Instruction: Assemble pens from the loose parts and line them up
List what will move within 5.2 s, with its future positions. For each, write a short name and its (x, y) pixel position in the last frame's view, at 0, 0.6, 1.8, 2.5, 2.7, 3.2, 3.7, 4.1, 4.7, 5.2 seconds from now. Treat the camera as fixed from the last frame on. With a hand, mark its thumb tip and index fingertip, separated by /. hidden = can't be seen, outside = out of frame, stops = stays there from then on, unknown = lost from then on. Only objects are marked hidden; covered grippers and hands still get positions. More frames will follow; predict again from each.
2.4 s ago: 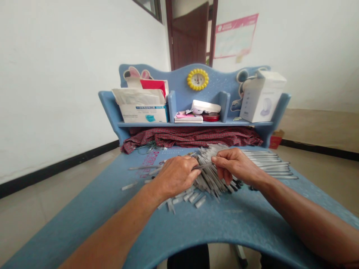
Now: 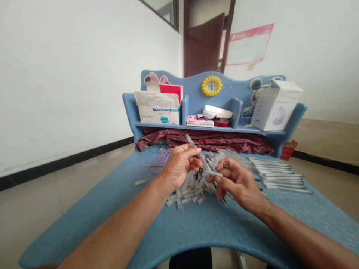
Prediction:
translucent grey pen: (198, 153) (203, 157) (209, 165) (212, 173) (212, 174) (244, 153) (265, 158) (261, 159) hidden hidden
clear pen cap: (215, 174) (216, 174) (222, 194) (214, 196) (214, 197) hidden hidden hidden hidden hidden
left hand: (202, 151)/(199, 152) (205, 154)/(204, 156) (214, 156)/(211, 159) (220, 163)/(209, 173) (221, 165)/(211, 174) (218, 162)/(212, 175) (220, 167)/(214, 179) (219, 167)/(213, 178) (217, 167)/(212, 177) (215, 168)/(212, 177)
right hand: (214, 177)/(219, 172) (213, 175)/(216, 183) (213, 177)/(219, 184) (218, 183)/(209, 183) (217, 185)/(208, 184) (248, 163)/(240, 161) (272, 163)/(271, 162) (268, 165)/(268, 163) (243, 176)/(247, 180) (243, 175)/(244, 179)

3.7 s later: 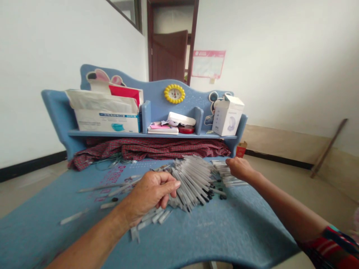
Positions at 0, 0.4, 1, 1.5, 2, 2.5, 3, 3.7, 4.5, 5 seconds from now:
thin black ink refill: hidden hidden hidden hidden hidden hidden (189, 172) (189, 176) (179, 177) hidden
left hand: (182, 182)/(177, 196) (181, 182)/(176, 195) (179, 182)/(175, 194) (178, 183)/(175, 194) (179, 192)/(183, 192) (167, 180)/(170, 179) (157, 177)/(159, 177) (154, 177)/(155, 179) (174, 185)/(180, 185) (177, 184)/(181, 183)
right hand: (231, 167)/(230, 166) (228, 169)/(228, 167) (207, 185)/(211, 188) (207, 183)/(209, 187) (192, 191)/(196, 198) (188, 199)/(192, 202) (205, 174)/(207, 181) (206, 178)/(211, 186) (179, 179)/(189, 185) (229, 197)/(224, 197)

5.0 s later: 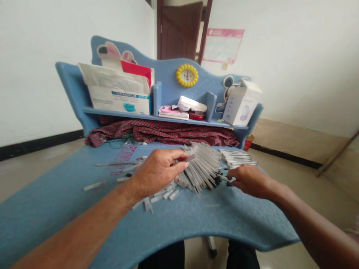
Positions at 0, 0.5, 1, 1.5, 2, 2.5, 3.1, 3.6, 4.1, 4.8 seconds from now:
translucent grey pen: (183, 160) (184, 161) (189, 167) (192, 171) stops
left hand: (188, 165)/(191, 164) (187, 166)/(191, 165) (189, 170)/(192, 169) (187, 172)/(187, 174) (186, 176)/(187, 178) (190, 178)/(191, 178) (188, 177)/(188, 180) (187, 175)/(187, 178) stops
right hand: (234, 183)/(230, 183) (236, 185)/(232, 187) (210, 172)/(209, 174) (206, 174)/(206, 179) (206, 175)/(202, 179) (203, 178)/(203, 175) (201, 174)/(207, 185) (201, 172)/(206, 182) (200, 174)/(202, 174) (200, 175)/(201, 177)

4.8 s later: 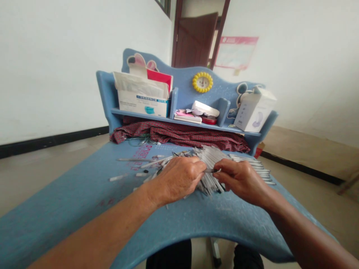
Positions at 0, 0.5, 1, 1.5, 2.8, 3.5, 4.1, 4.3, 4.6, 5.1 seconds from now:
translucent grey pen: (205, 171) (206, 167) (195, 156) (189, 150) (183, 151) (183, 152) (186, 155) (187, 155) (186, 154) (191, 156)
clear pen cap: hidden hidden hidden hidden hidden (193, 187) (196, 182) (196, 182) (196, 180) (200, 180)
left hand: (201, 173)/(200, 175) (201, 169)/(200, 172) (202, 156)/(199, 157) (196, 145)/(193, 147) (191, 144)/(188, 146) (188, 138)/(187, 143) (188, 137)/(186, 143) (189, 137)/(187, 142) (188, 136)/(186, 141) (193, 141)/(192, 146)
right hand: (214, 175)/(215, 177) (211, 170)/(218, 183) (232, 181)/(237, 188) (221, 203)/(221, 204) (191, 206)/(194, 209) (193, 195)/(194, 191) (191, 188)/(199, 181) (191, 186)/(200, 180) (192, 184)/(198, 179) (194, 184)/(202, 182)

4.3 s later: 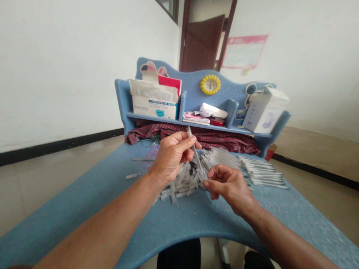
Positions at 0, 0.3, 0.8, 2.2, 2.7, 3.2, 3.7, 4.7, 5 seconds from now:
translucent grey pen: (196, 155) (196, 154) (201, 156) (208, 160) (209, 160) (209, 158) (209, 161) (227, 150) (221, 153)
clear pen cap: (205, 181) (205, 179) (209, 179) (215, 182) (215, 181) hidden hidden hidden hidden
left hand: (198, 138)/(197, 143) (197, 137)/(196, 142) (202, 141)/(201, 146) (215, 157)/(212, 161) (217, 157)/(215, 161) (193, 136)/(192, 141) (196, 150)/(192, 157) (201, 159)/(196, 164) (199, 157)/(194, 164)
right hand: (201, 184)/(209, 179) (202, 183)/(207, 178) (204, 183)/(211, 182) (211, 182)/(214, 186) (211, 181)/(215, 183) (214, 176)/(216, 179) (213, 177)/(215, 178) (228, 161)/(229, 166) (227, 168)/(227, 170)

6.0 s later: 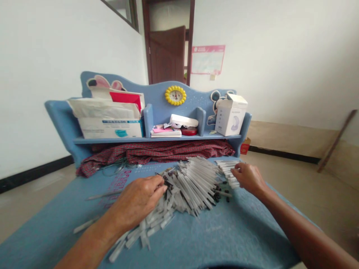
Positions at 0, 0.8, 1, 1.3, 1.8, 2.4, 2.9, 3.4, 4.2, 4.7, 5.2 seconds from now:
translucent pen barrel: hidden hidden hidden hidden hidden (164, 180) (151, 174) (141, 165) (162, 184) (164, 189) (164, 189)
left hand: (167, 187)/(163, 194) (161, 189)/(158, 197) (157, 191)/(154, 199) (153, 201)/(158, 203) (156, 211)/(165, 211) (164, 189)/(168, 189) (152, 169)/(151, 171) (148, 167)/(146, 169) (169, 188)/(172, 188) (171, 194)/(173, 196) (172, 194)/(173, 193)
right hand: (234, 169)/(234, 173) (225, 173)/(229, 174) (224, 173)/(227, 174) (212, 183)/(215, 186) (188, 188)/(191, 190) (194, 181)/(195, 186) (172, 205)/(169, 205) (170, 203)/(171, 209) (206, 157)/(206, 160) (209, 156)/(210, 158) (209, 156)/(210, 160)

